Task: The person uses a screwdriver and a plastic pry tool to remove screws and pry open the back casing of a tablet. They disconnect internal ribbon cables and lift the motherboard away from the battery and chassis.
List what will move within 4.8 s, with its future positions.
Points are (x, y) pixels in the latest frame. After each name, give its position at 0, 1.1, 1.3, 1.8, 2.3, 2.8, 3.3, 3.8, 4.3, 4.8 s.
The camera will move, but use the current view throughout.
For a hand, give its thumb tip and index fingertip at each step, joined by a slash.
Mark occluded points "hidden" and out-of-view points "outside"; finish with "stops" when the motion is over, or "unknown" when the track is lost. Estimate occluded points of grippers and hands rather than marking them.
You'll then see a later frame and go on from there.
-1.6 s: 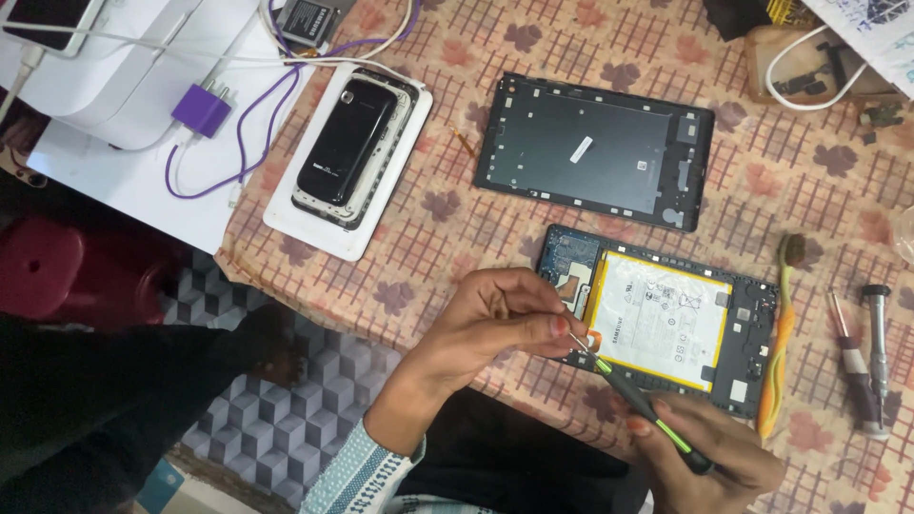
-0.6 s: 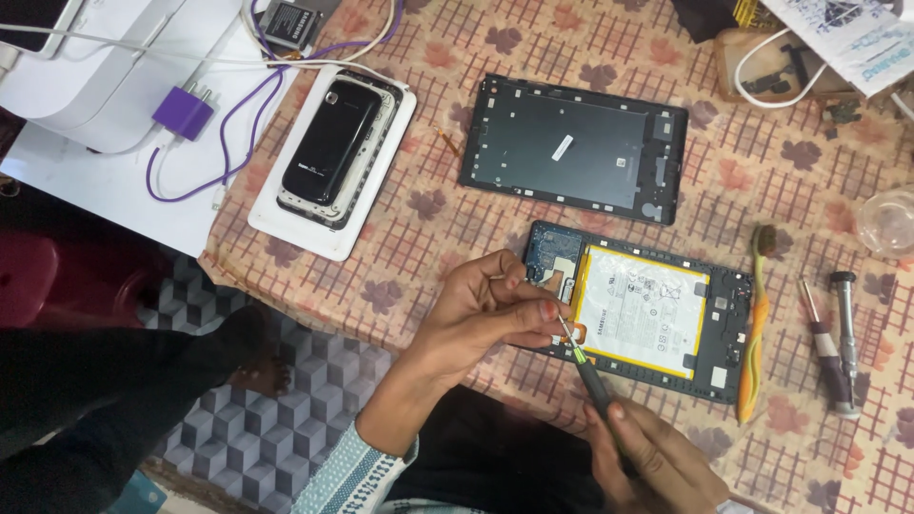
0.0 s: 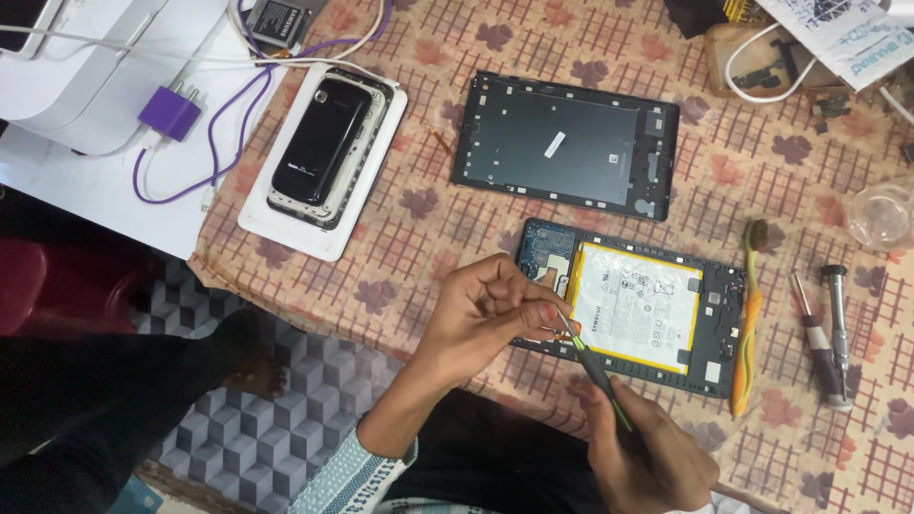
black and green screwdriver: (607, 393) (637, 340) (628, 336) (623, 334) (620, 335) (623, 337) (616, 337) (584, 283) (573, 285) (579, 288)
left hand: (545, 305)/(520, 303) (514, 323)/(509, 261) (514, 322)/(511, 256) (514, 317)/(513, 259) (514, 322)/(508, 246) (512, 320)/(502, 241) (513, 320)/(503, 243) (512, 321)/(503, 243) (512, 320)/(503, 244) (515, 320)/(511, 251)
right hand: (592, 394)/(613, 378) (635, 330)/(649, 322) (621, 327)/(634, 318) (618, 326)/(623, 327) (615, 323)/(622, 326) (619, 327)/(626, 332) (611, 325)/(620, 325) (581, 291)/(649, 271) (554, 296)/(618, 268) (553, 311)/(630, 280)

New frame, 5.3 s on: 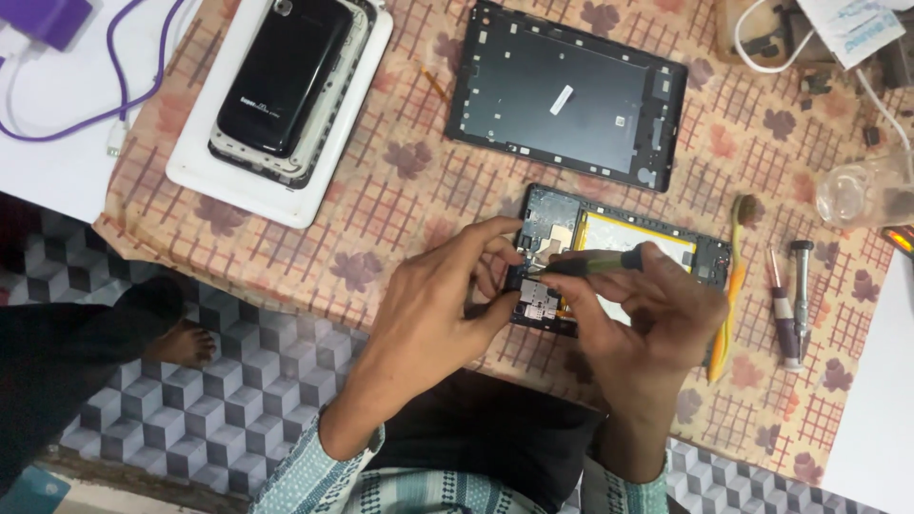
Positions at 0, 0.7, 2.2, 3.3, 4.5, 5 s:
black and green screwdriver: (591, 263) (550, 252) (572, 256) (586, 265) (568, 261) (569, 255)
left hand: (511, 300)/(513, 218) (509, 295)/(496, 196) (505, 267)/(517, 206) (509, 265)/(521, 213) (506, 278)/(523, 229) (519, 291)/(543, 236)
right hand: (564, 287)/(653, 260) (541, 280)/(583, 237) (545, 276)/(622, 241) (549, 274)/(656, 250) (543, 289)/(603, 251) (532, 279)/(608, 249)

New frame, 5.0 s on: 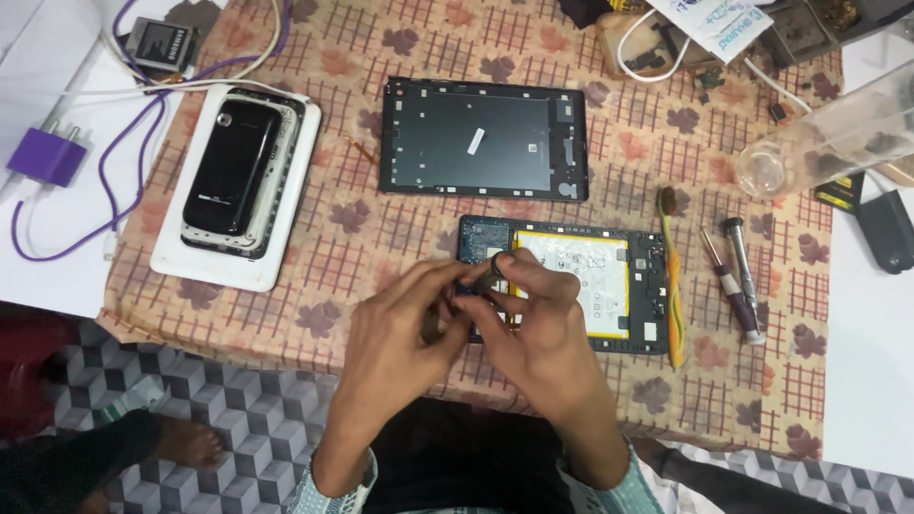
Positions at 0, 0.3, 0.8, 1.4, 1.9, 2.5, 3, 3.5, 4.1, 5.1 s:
black and green screwdriver: (488, 274) (481, 277) (507, 286) (485, 277) (517, 274) (540, 240) (513, 264) (654, 304) (618, 316) (600, 319)
left hand: (463, 315)/(470, 263) (465, 308)/(458, 264) (465, 305)/(458, 263) (463, 299)/(450, 280) (468, 322)/(447, 248) (476, 317)/(444, 237) (485, 333)/(452, 252) (506, 335)/(483, 266) (503, 329)/(474, 270) (399, 118)/(404, 113)
right hand: (466, 302)/(514, 262) (486, 305)/(513, 257) (479, 300)/(536, 260) (486, 299)/(506, 268) (500, 301)/(554, 255) (507, 263)/(619, 227) (492, 283)/(544, 245) (620, 312)/(724, 288) (599, 323)/(680, 271) (599, 317)/(659, 267)

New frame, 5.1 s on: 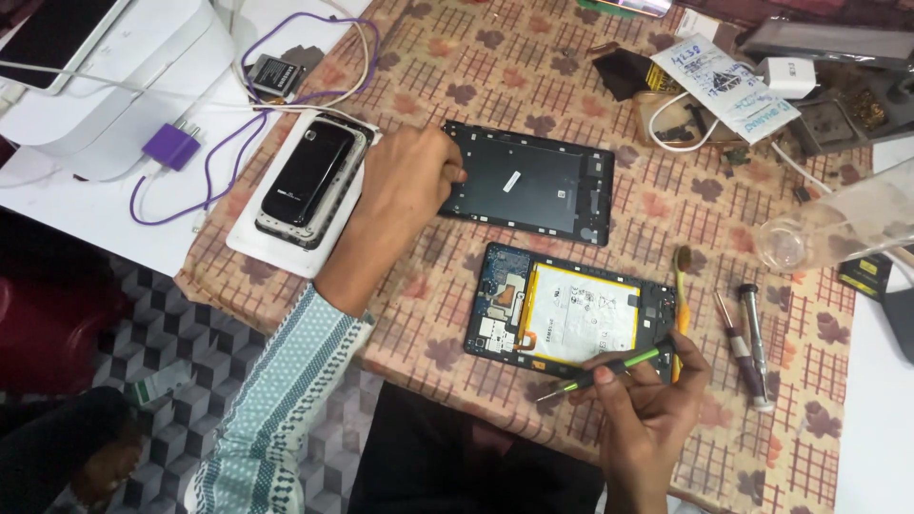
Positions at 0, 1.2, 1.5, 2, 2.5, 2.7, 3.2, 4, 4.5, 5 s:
black and green screwdriver: (607, 371) (633, 371) (637, 379) (628, 402) (611, 417) (603, 413) (601, 409) (602, 411) (607, 413) (617, 407)
left hand: (449, 172)/(454, 169) (505, 217)/(512, 228) (482, 278)/(493, 296) (477, 288)/(482, 301) (509, 301)/(508, 316) (517, 310)/(521, 318) (535, 315)/(528, 306) (541, 316)/(510, 322) (539, 326)/(509, 348) (530, 324)/(519, 344)
right hand: (605, 368)/(670, 330) (625, 371)/(687, 338) (617, 377)/(646, 377) (675, 381)/(625, 369) (634, 414)/(605, 394) (592, 435)/(593, 389) (592, 426)/(602, 392) (589, 415)/(601, 390) (591, 406)/(597, 392) (610, 409)/(613, 382)

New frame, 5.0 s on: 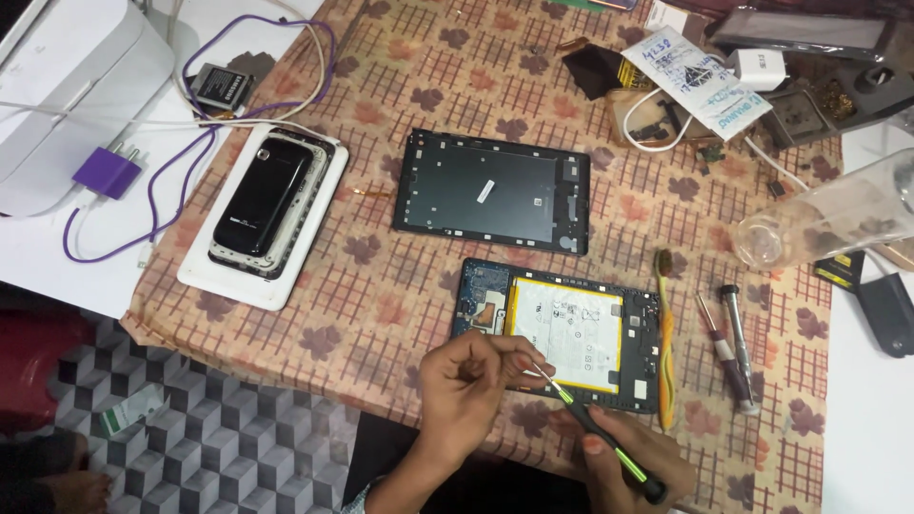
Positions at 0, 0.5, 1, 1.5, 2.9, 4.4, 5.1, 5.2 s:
black and green screwdriver: (600, 434) (618, 441) (606, 417) (586, 404) (580, 427) (598, 413) (575, 422) (573, 421)
left hand: (507, 355)/(497, 380) (474, 338)/(471, 340) (447, 339)/(456, 323) (461, 365)/(474, 312) (467, 359)/(480, 324) (479, 376)/(494, 360) (474, 369)/(489, 340) (475, 371)/(493, 340)
right hand: (593, 438)/(594, 408) (607, 447)/(611, 411) (583, 413)/(587, 395) (556, 388)/(563, 381) (545, 407)/(560, 397) (571, 390)/(579, 398) (546, 403)/(555, 399) (545, 401)/(554, 398)

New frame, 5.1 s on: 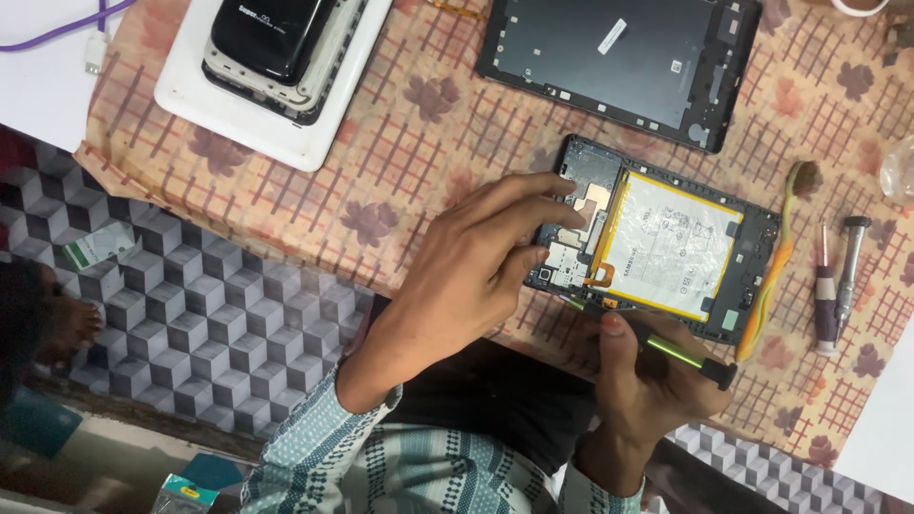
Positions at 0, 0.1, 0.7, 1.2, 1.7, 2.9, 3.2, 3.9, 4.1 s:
black and green screwdriver: (647, 336) (647, 335) (680, 330) (680, 332) (675, 343) (663, 351) stops
left hand: (533, 253)/(566, 222) (532, 256)/(569, 222) (543, 263)/(571, 218) (546, 264)/(573, 221) (544, 265)/(571, 219) (558, 262)/(567, 219) (564, 270)/(570, 217) (559, 258)/(570, 216) (564, 268)/(568, 218)
right hand: (615, 308)/(624, 303) (616, 307)/(625, 302) (664, 295)/(654, 312) (655, 298)/(653, 312) (644, 302)/(657, 316) (636, 318)/(646, 314) (631, 318)/(642, 317) stops

